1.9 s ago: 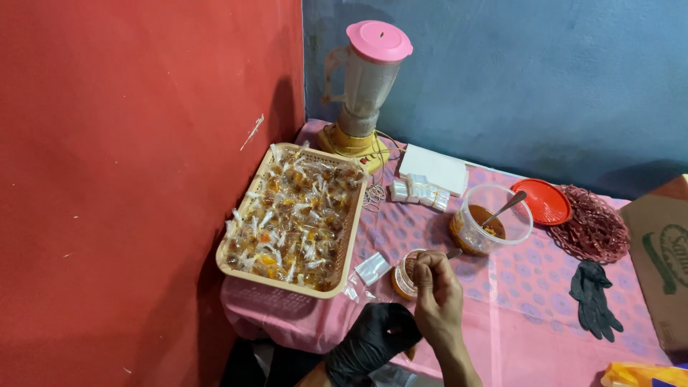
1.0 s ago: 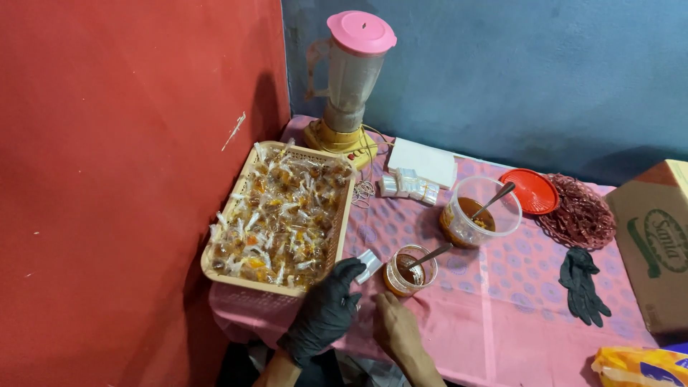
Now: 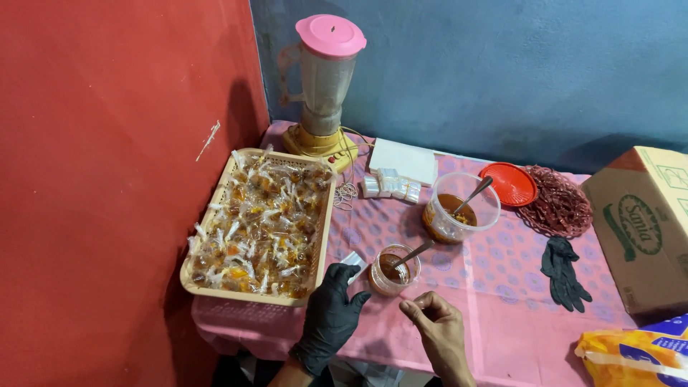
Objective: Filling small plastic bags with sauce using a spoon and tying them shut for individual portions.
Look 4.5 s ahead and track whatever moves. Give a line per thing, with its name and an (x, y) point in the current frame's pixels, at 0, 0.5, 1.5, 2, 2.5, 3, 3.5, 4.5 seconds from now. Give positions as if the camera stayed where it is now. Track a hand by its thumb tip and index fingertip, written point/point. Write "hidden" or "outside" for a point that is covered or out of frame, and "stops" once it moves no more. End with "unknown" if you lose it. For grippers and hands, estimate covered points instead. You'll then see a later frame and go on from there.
small clear plastic bag: (391, 305) (386, 315) (386, 310) (375, 322) (384, 312) (387, 312) (391, 304) (393, 313)
left hand: (369, 291)/(359, 267) (388, 308)/(390, 303) (372, 305)/(377, 306) (363, 310)/(362, 294) (378, 324)/(372, 310) (386, 318)/(380, 305) (379, 311)/(384, 307) (383, 304)/(394, 299)
right hand: (404, 303)/(416, 317) (387, 316)/(385, 320) (395, 310)/(392, 315) (384, 317)/(385, 323) (389, 315)/(394, 295) (393, 303)/(407, 288) (392, 305)/(390, 312) (387, 318)/(404, 328)

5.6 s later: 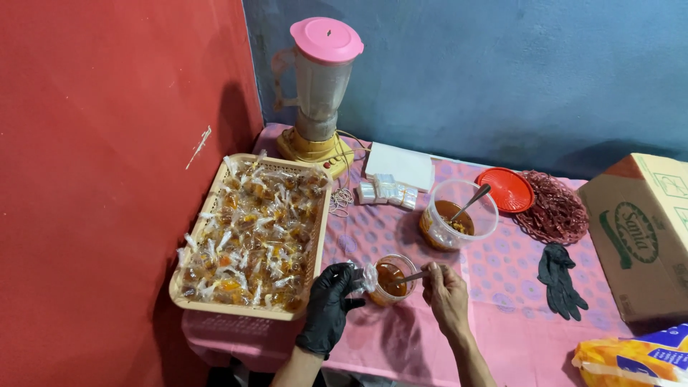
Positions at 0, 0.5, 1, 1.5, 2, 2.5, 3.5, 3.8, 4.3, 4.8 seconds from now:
small clear plastic bag: (364, 278) (361, 272) (373, 268) (371, 267) (362, 270) (362, 272) (375, 265) (370, 262) (385, 272) (394, 289)
metal spoon: (412, 277) (422, 273) (440, 264) (423, 266) (412, 280) (426, 277) (435, 272) (412, 285) stops
left hand: (348, 273)/(350, 266) (346, 262)/(350, 261) (359, 259)/(360, 256) (359, 264)/(360, 256) (352, 260)/(351, 257) (349, 261)/(350, 260) (365, 261)/(363, 257) (357, 256)/(356, 255) (379, 272)/(378, 268) (389, 295)/(387, 281)
right hand: (433, 263)/(422, 273) (456, 263)/(447, 268) (485, 250)/(469, 256) (458, 262)/(442, 260) (426, 269)/(417, 275) (458, 267)/(450, 271) (469, 265)/(467, 265) (433, 265)/(424, 277) (391, 285)/(393, 284) (399, 299)/(394, 294)

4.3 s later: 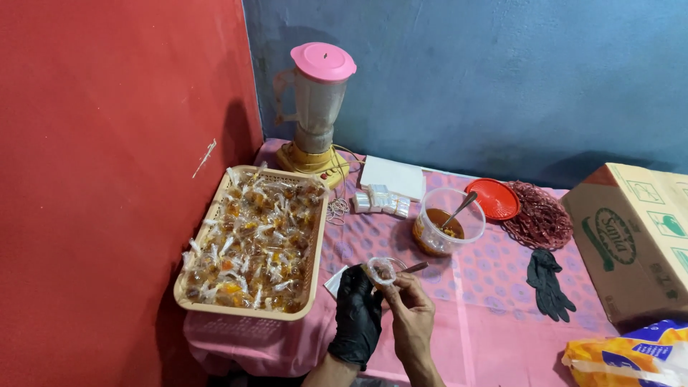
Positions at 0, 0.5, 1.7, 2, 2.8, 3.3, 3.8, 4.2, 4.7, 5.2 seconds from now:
small clear plastic bag: (380, 273) (388, 288) (390, 296) (391, 291) (387, 302) (371, 299) (379, 290) (372, 296) (388, 289) (381, 278)
left hand: (373, 273)/(372, 270) (384, 293)/(381, 280) (386, 301)/(381, 279) (377, 296)/(372, 273) (392, 309)/(385, 313) (387, 303)/(384, 285) (382, 286)/(398, 285) (375, 286)/(402, 283) (386, 300)/(405, 299) (381, 261)/(387, 276)
right hand: (385, 285)/(387, 284) (392, 297)/(388, 293) (414, 278)/(412, 281) (422, 283)/(405, 280) (399, 291)/(395, 286) (383, 296)/(389, 296) (383, 273)/(378, 282) (390, 270)/(383, 283) (407, 258)/(402, 271) (376, 285)/(378, 284)

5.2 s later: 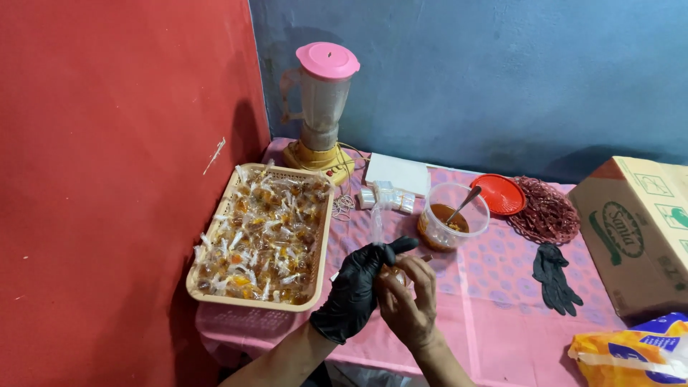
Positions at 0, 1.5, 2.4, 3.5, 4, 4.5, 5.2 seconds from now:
small clear plastic bag: (387, 269) (378, 322) (392, 292) (382, 350) (375, 335) (368, 331) (377, 351)
left hand: (386, 252)/(393, 266) (389, 308)/(390, 329) (384, 280)/(386, 278) (384, 341)/(385, 334) (371, 320)/(368, 321) (372, 317)/(369, 319) (387, 333)/(385, 330)
right hand: (382, 275)/(384, 274) (415, 311)/(381, 296) (388, 305)/(385, 291) (385, 338)/(392, 345) (379, 333)/(384, 340) (378, 332)/(389, 301) (386, 339)/(394, 301)

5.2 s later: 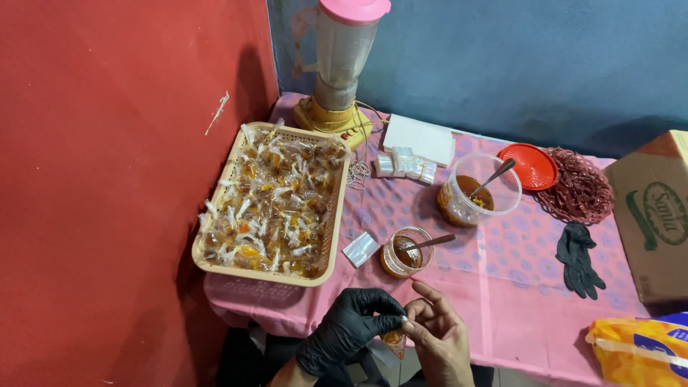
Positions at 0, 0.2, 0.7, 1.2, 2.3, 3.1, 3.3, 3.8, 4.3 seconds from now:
small clear plastic bag: (394, 335) (395, 332) (395, 331) (395, 335) (404, 338) (311, 257) hidden hidden hidden
left hand: (406, 319)/(404, 315) (397, 312)/(401, 312) (402, 315)/(401, 317) (404, 318)/(404, 316) (402, 323)/(401, 328) (322, 259)/(319, 243) (351, 283)/(353, 278) (356, 263)/(357, 236) (359, 261)/(359, 249)
right hand: (404, 324)/(413, 283) (403, 322)/(419, 288) (405, 318)/(404, 319) (407, 320)/(407, 322) (410, 305)/(411, 320) (376, 278)/(362, 245) (361, 268)/(357, 265) (395, 287)/(418, 283) (394, 267)/(454, 241)

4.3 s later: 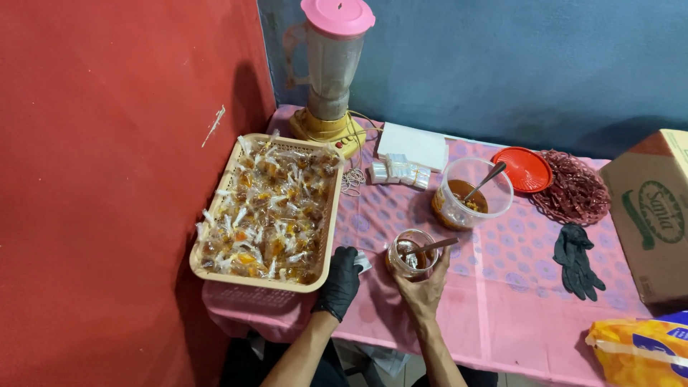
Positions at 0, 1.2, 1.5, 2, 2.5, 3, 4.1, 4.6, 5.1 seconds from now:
flat stack of empty plastic bags: (358, 262) (367, 291) (370, 294) (362, 264) (355, 262) stops
small clear plastic bag: hidden hidden (388, 303) (419, 315) (423, 324) (412, 318) (410, 311) (406, 303) (404, 308)
left hand: (357, 266)/(356, 254) (379, 294)/(369, 281) (388, 293)/(372, 286) (372, 264)/(349, 233) (413, 306)/(395, 270) (395, 302)/(397, 293) (390, 297)/(395, 286) stops
right hand: (390, 270)/(449, 243) (388, 294)/(385, 288) (399, 295)/(398, 289) (452, 308)/(447, 308) (430, 303)/(432, 334) (426, 302)/(424, 334) (415, 307)/(414, 319) (420, 309)/(425, 282) (416, 305)/(420, 326)

